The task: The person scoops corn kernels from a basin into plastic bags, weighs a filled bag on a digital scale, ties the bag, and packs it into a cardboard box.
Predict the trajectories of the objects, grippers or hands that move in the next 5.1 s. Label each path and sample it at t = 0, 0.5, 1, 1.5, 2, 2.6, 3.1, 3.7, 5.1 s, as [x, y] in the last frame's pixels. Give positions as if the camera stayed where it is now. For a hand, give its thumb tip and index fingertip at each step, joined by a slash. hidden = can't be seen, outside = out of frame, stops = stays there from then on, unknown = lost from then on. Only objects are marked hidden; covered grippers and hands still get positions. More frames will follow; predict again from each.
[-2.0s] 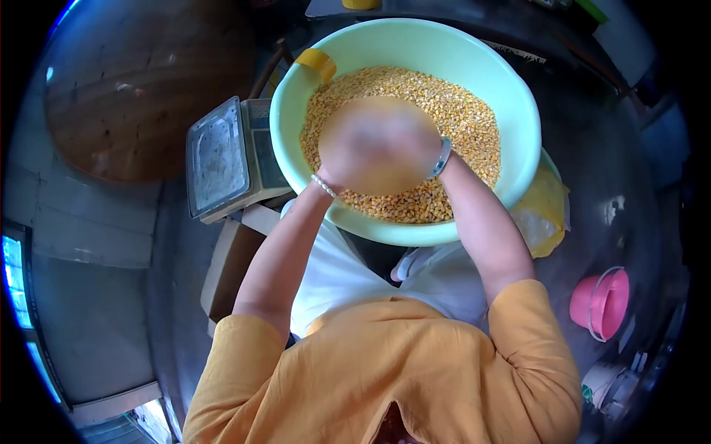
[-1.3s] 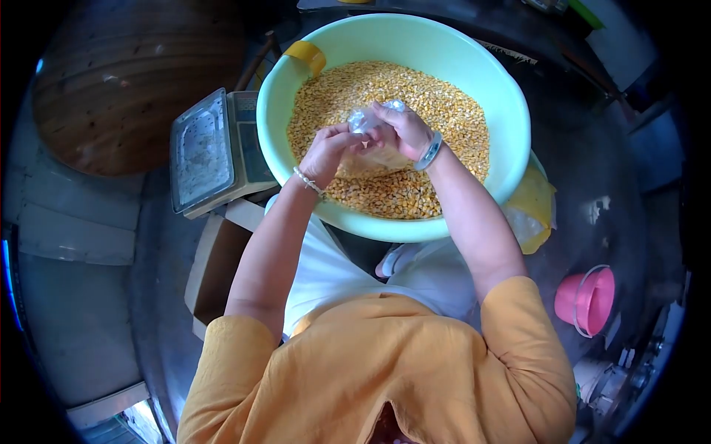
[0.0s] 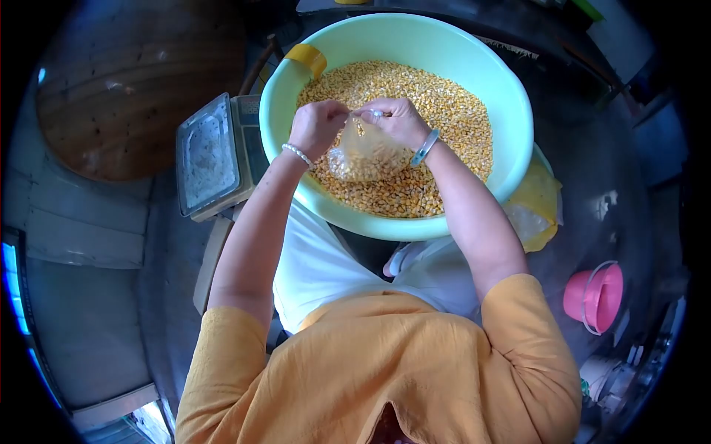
knotted clear bag of corn: [368, 154] [367, 157] [368, 154] [382, 153] [365, 160] [238, 176] [210, 259] [267, 271] [259, 254]
left hand: [344, 117]/[343, 112] [337, 129]/[337, 126] [360, 114]/[364, 108] [372, 148]/[366, 134] [385, 136]/[381, 136] [245, 122]/[253, 117] [200, 238]/[203, 236] [256, 270]/[259, 269] [275, 248]/[277, 252]
right hand: [360, 121]/[356, 117] [377, 131]/[380, 134] [368, 120]/[363, 120] [367, 114]/[368, 124] [378, 111]/[374, 115] [438, 72]/[418, 76] [422, 85]/[409, 93] [416, 111]/[410, 120] [417, 130]/[414, 134]

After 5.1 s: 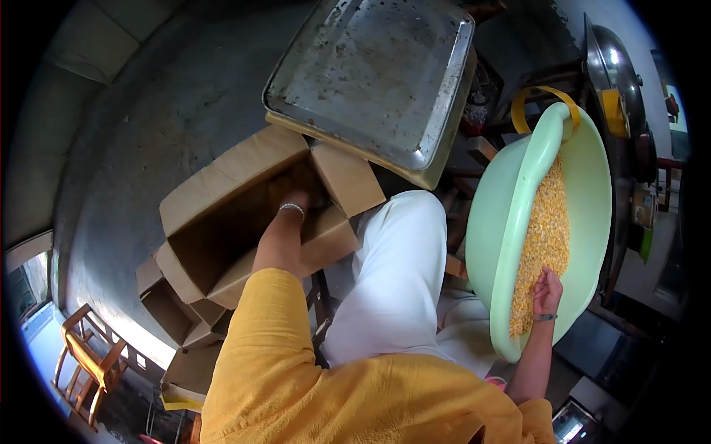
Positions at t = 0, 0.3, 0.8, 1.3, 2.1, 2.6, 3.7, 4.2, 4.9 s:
knotted clear bag of corn: [286, 189] [283, 189] [279, 186] [284, 192] [282, 194] [278, 193] [277, 220] stops
large open cardboard box: [254, 218] [254, 218] [254, 218] [254, 218] [254, 218] [254, 218] [267, 239] [261, 240] [262, 248]
left hand: [310, 196]/[305, 199] [298, 196]/[298, 196] [291, 205]/[287, 198] [290, 209]/[286, 210] [305, 218]/[303, 216] [298, 213]/[296, 211] [312, 273]/[307, 250] [306, 267]/[304, 247] [309, 265]/[308, 244]
right hand: [552, 272]/[545, 267] [552, 273]/[546, 268] [557, 276]/[552, 272] [562, 283]/[558, 277] [555, 272]/[549, 268] [555, 269]/[549, 266] [548, 262]/[542, 257] [551, 270]/[546, 264] [551, 268]/[545, 262]

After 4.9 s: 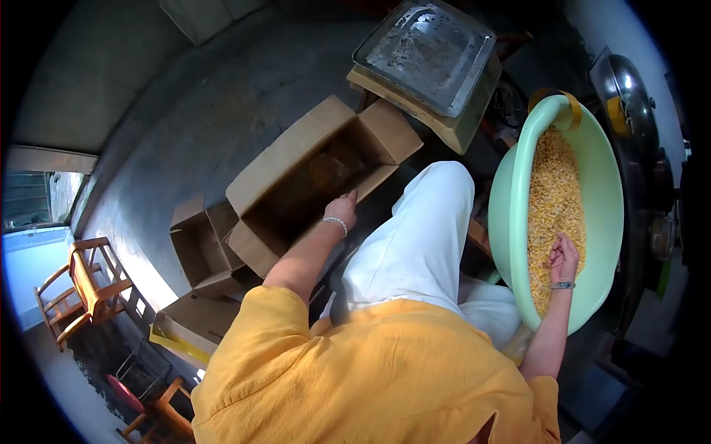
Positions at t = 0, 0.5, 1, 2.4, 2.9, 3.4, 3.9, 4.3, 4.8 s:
large open cardboard box: [314, 184] [313, 186] [280, 169] [311, 160] [321, 167] [364, 187] [331, 176] [321, 169] [325, 167]
left hand: [350, 209]/[354, 192] [343, 216]/[344, 216] [308, 203]/[309, 204] [325, 191]/[321, 189] [338, 199]/[329, 187] [453, 188]/[462, 184] [363, 184]/[365, 171] [339, 200]/[339, 195] [341, 204]/[341, 195]
right hand: [565, 238]/[559, 233] [565, 237]/[559, 231] [562, 238]/[558, 233] [572, 235]/[566, 230] [579, 282]/[574, 278] [571, 307]/[570, 301] [568, 301]/[566, 296] stops

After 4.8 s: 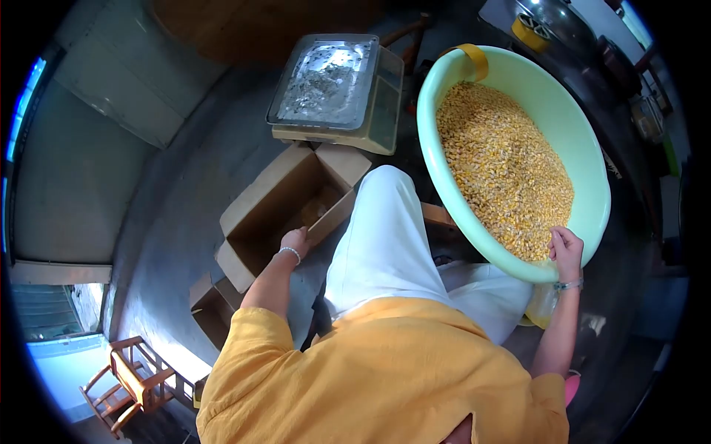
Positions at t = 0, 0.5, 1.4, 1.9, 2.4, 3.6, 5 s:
large open cardboard box: [283, 214] [305, 190] stops
open clear plastic bag: hidden hidden [546, 299] [543, 302] [540, 298] [568, 297] [564, 197]
left hand: [309, 239]/[308, 233] [418, 175]/[427, 169] [509, 233]/[507, 215] [508, 231]/[509, 217] [508, 232]/[510, 217] [510, 232]/[510, 217] [501, 160]/[504, 158]
right hand: [553, 233]/[549, 231] [556, 234]/[554, 232] [562, 306]/[561, 302] [526, 296]/[537, 284] [542, 306]/[544, 305] [606, 281]/[606, 275] [613, 235]/[616, 235]

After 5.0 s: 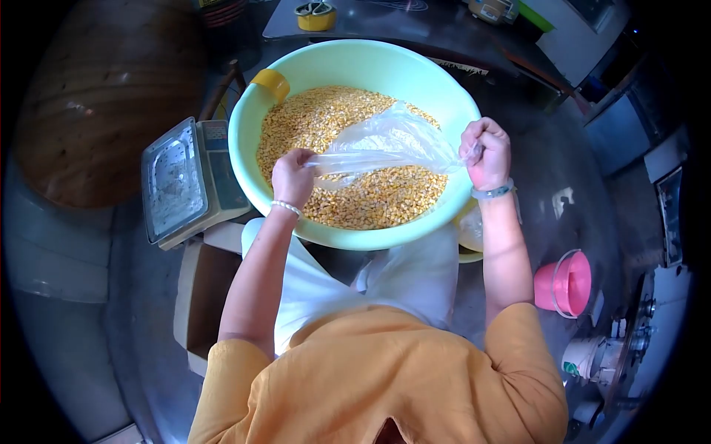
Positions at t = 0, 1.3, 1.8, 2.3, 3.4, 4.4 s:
open clear plastic bag: [386, 148] [337, 167] [328, 166] [325, 166] [336, 170] [332, 167]
left hand: [311, 160]/[315, 156] [295, 165]/[283, 147] [308, 178]/[306, 160] [299, 190]/[305, 186] [291, 166]/[281, 155] [287, 164]/[280, 166]
right hand: [473, 136]/[473, 135] [352, 162]/[344, 153] [350, 179]/[344, 179] [353, 154]/[340, 135] [382, 149]/[384, 143] [378, 105]/[376, 116]

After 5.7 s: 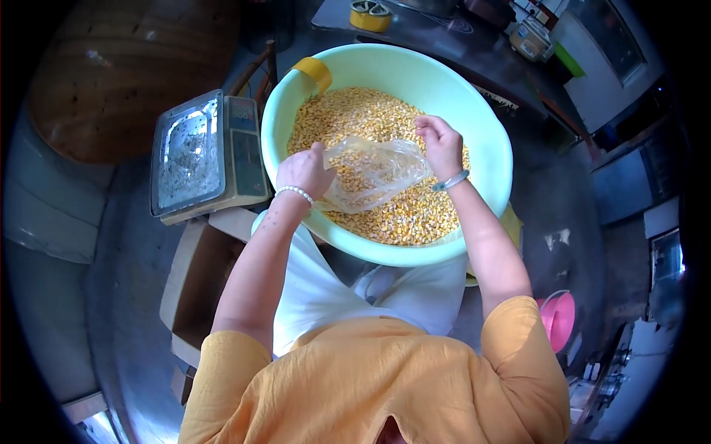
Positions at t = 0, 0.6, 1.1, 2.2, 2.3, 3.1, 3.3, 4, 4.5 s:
right hand: [423, 127]/[418, 119] [400, 167]/[406, 168] [405, 168]/[410, 168] [348, 155]/[353, 157] [350, 155]/[354, 158] [434, 127]/[429, 121] [415, 165]/[422, 167] [401, 169]/[407, 167] [430, 142]/[429, 150]

